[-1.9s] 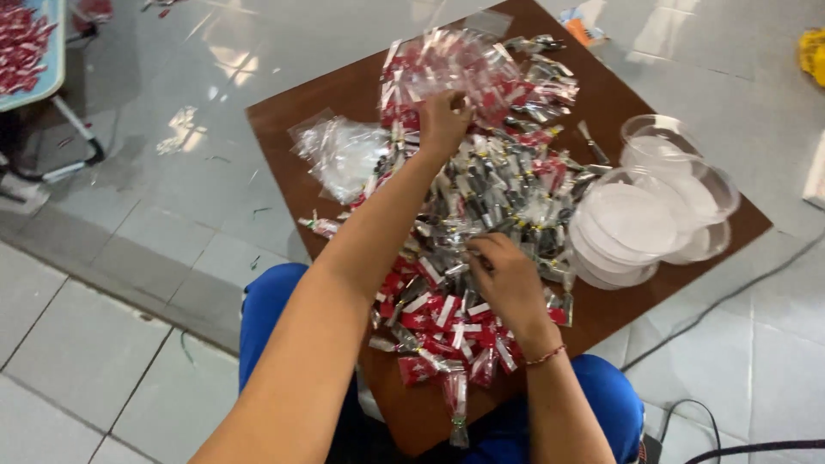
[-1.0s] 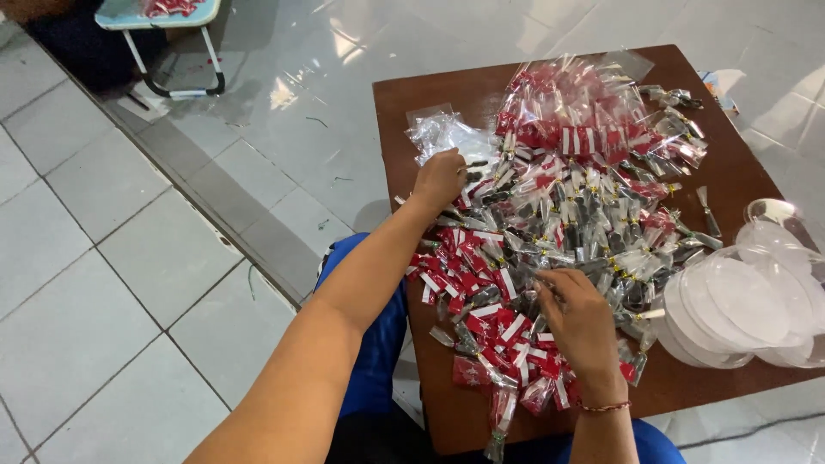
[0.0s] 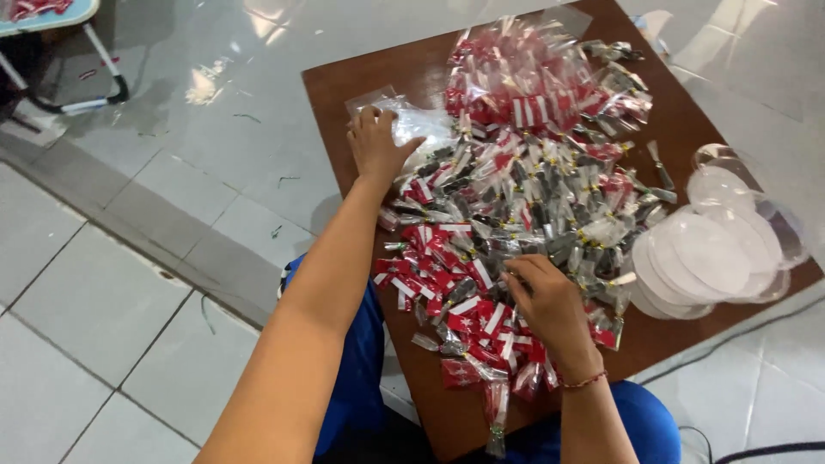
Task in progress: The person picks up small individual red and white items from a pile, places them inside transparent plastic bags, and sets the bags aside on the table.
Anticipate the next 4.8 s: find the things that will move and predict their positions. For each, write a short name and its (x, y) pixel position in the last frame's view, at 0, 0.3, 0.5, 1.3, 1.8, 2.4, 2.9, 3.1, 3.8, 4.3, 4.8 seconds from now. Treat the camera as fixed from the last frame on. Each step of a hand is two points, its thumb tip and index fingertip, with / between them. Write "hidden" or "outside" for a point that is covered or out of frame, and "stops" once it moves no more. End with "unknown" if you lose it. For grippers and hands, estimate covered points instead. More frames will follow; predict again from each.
small transparent plastic bag: hidden hidden hidden hidden hidden (380, 109) (373, 102) (371, 109) (530, 245) (509, 263) (501, 283)
left hand: (418, 144)/(394, 122) (422, 148)/(415, 145) (425, 133)/(417, 133) (414, 119)/(412, 115) (414, 112)/(404, 114) (411, 124)/(402, 125) (397, 109)/(405, 124) (392, 114)/(403, 127) (509, 250)/(522, 252) (502, 263)/(511, 250) (498, 294)/(513, 267)
right hand: (504, 275)/(503, 266) (505, 277)/(502, 269) (514, 274)/(510, 267) (509, 272)/(505, 264) (508, 273)/(503, 264) (504, 274)/(500, 266) (502, 275)/(499, 266) (504, 274)/(500, 267) (547, 255)/(573, 225) (513, 263)/(508, 270) (505, 277)/(503, 283)

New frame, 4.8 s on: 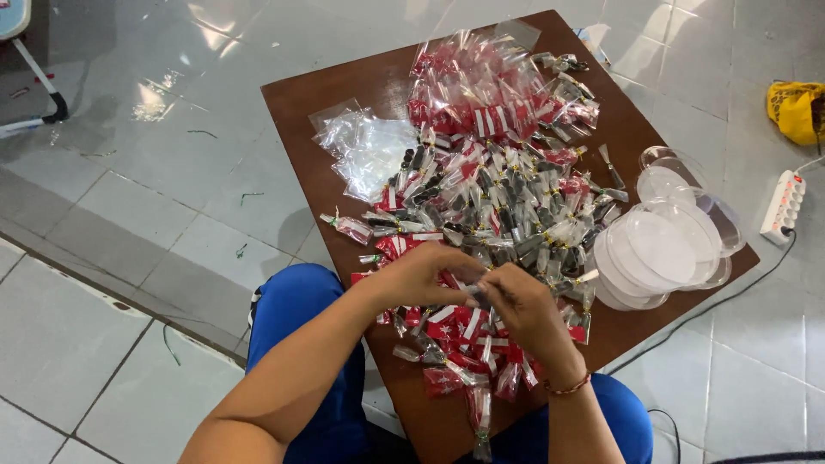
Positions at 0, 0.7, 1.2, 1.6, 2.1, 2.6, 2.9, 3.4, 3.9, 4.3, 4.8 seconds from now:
small transparent plastic bag: (476, 291) (477, 278) stops
left hand: (474, 302)/(486, 275) (474, 266)/(480, 264) (477, 267)/(482, 264) (473, 285)/(478, 272) (478, 268)/(484, 262) (477, 265)/(482, 260) (485, 274)/(488, 270) (482, 269)/(487, 271) (480, 269)/(486, 268) (483, 271)/(490, 267) (477, 264)/(484, 263)
right hand: (478, 285)/(477, 291) (482, 274)/(478, 275) (491, 276)/(487, 278) (490, 276)/(486, 276) (487, 276)/(482, 274) (490, 273)/(480, 271) (488, 274)/(483, 274) (491, 277)/(484, 279) (493, 273)/(485, 275) stops

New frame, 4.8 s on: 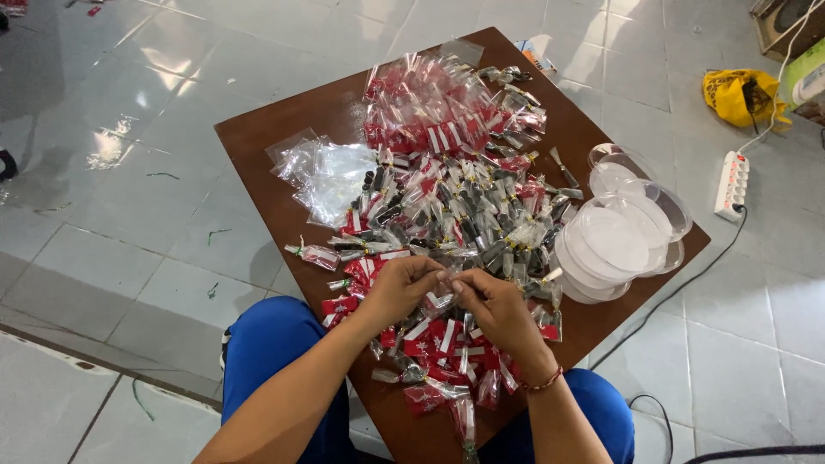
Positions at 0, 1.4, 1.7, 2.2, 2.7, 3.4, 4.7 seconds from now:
small transparent plastic bag: (445, 290) (417, 225) (418, 226) (428, 241) (438, 255) (464, 280) (444, 289)
left hand: (443, 278)/(451, 276) (404, 230)/(408, 224) (403, 231)/(407, 226) (418, 243)/(420, 237) (429, 252)/(433, 247) (459, 291)/(459, 286) (443, 274)/(444, 268)
right hand: (458, 282)/(449, 286) (486, 269)/(483, 264) (431, 321)/(439, 310) (446, 339)/(444, 312) (450, 338)/(444, 307) (490, 270)/(477, 264) (459, 288)/(451, 287)

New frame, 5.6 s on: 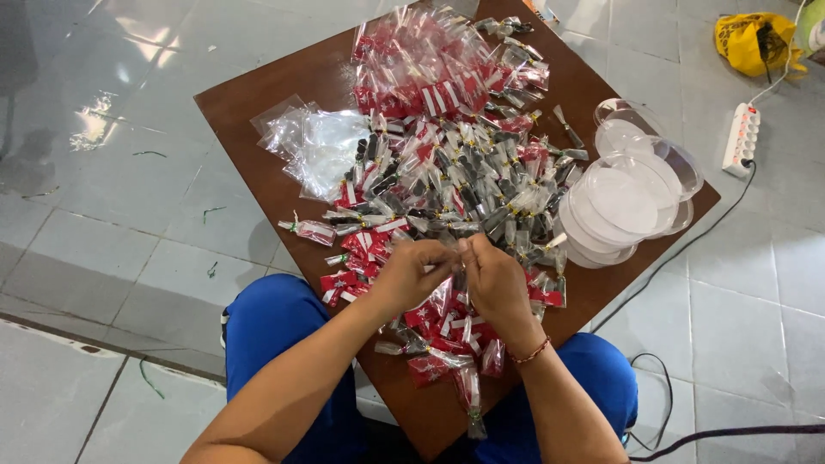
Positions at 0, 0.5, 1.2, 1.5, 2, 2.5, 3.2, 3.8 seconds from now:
small transparent plastic bag: (452, 268) (455, 271) (455, 268) (455, 264) (455, 262) (451, 266) (456, 253) (461, 254)
left hand: (455, 267)/(461, 265) (452, 269)/(456, 268) (457, 270)/(461, 265) (456, 257)/(458, 253) (456, 246)/(460, 247) (454, 259)/(456, 238) (448, 249)/(454, 243) (449, 246)/(453, 237)
right hand: (465, 244)/(463, 260) (460, 242)/(463, 256) (462, 244)/(462, 258) (463, 244)/(464, 257) (463, 250)/(465, 262) (462, 250)/(459, 259) (501, 246)/(474, 234) (491, 233)/(495, 226)

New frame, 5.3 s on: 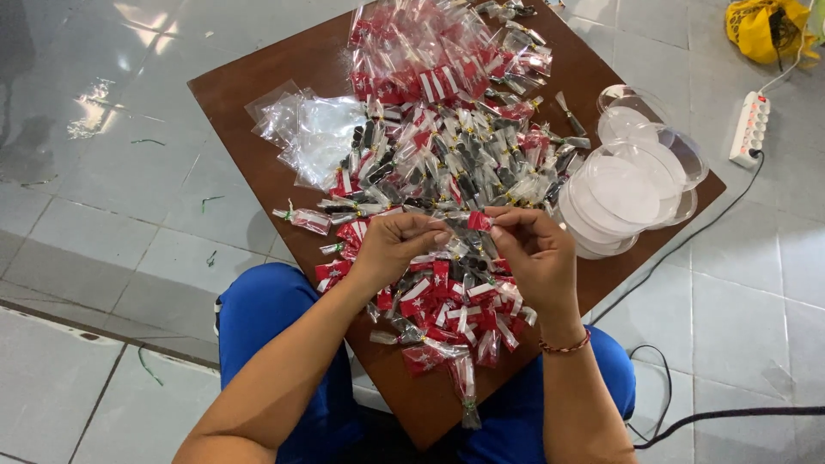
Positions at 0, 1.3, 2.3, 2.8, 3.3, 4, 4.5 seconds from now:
small red and white item: (478, 222) (464, 246) (461, 249) (450, 239) (457, 235) (461, 240) (448, 236)
left hand: (446, 235)/(447, 222) (453, 243)/(454, 232) (460, 252)/(465, 236) (437, 249)/(437, 222) (443, 239)/(451, 227) (448, 245)/(452, 231) (445, 240)/(451, 221)
right hand: (494, 227)/(499, 224) (471, 247)/(467, 238) (452, 268)/(458, 258) (465, 241)/(464, 236) (468, 239)/(469, 228) (472, 236)/(471, 232) (462, 240)/(461, 236)

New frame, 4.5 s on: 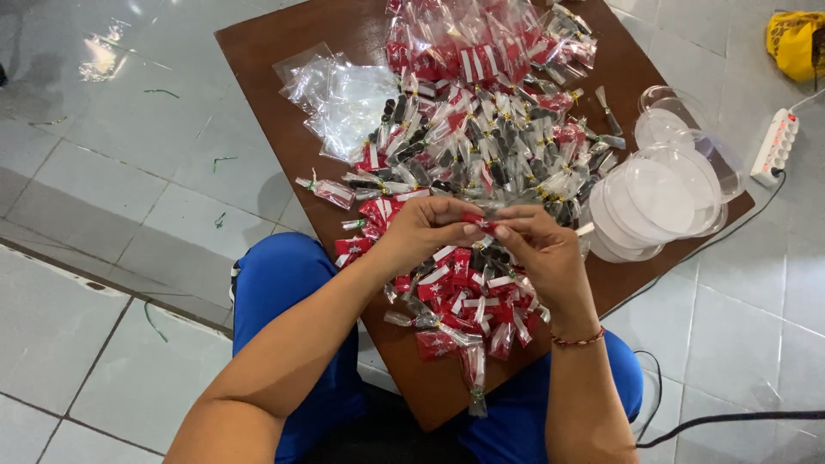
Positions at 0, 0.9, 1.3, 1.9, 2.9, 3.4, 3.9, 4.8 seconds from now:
small transparent plastic bag: (485, 217) (438, 171) (450, 184) (464, 196) (468, 207) (473, 220) (483, 223) (485, 221)
small red and white item: (480, 223) (438, 184) (448, 194) (459, 204) (466, 216) (462, 223) (463, 225) (473, 224)
small red and white item: hidden hidden (472, 253) (509, 207) (505, 199) (496, 210) (485, 216) (480, 222)
left hand: (476, 227)/(482, 208) (448, 187)/(449, 171) (459, 193)/(459, 179) (469, 208)/(471, 192) (474, 217)/(478, 199) (479, 226)/(482, 207) (477, 232)/(478, 213) (484, 236)/(486, 225)
right hand: (494, 230)/(492, 225) (476, 251)/(491, 236) (471, 265)/(475, 243) (519, 213)/(522, 205) (520, 215)/(530, 203) (514, 213)/(529, 206) (504, 222)/(524, 211) (497, 231)/(496, 210)

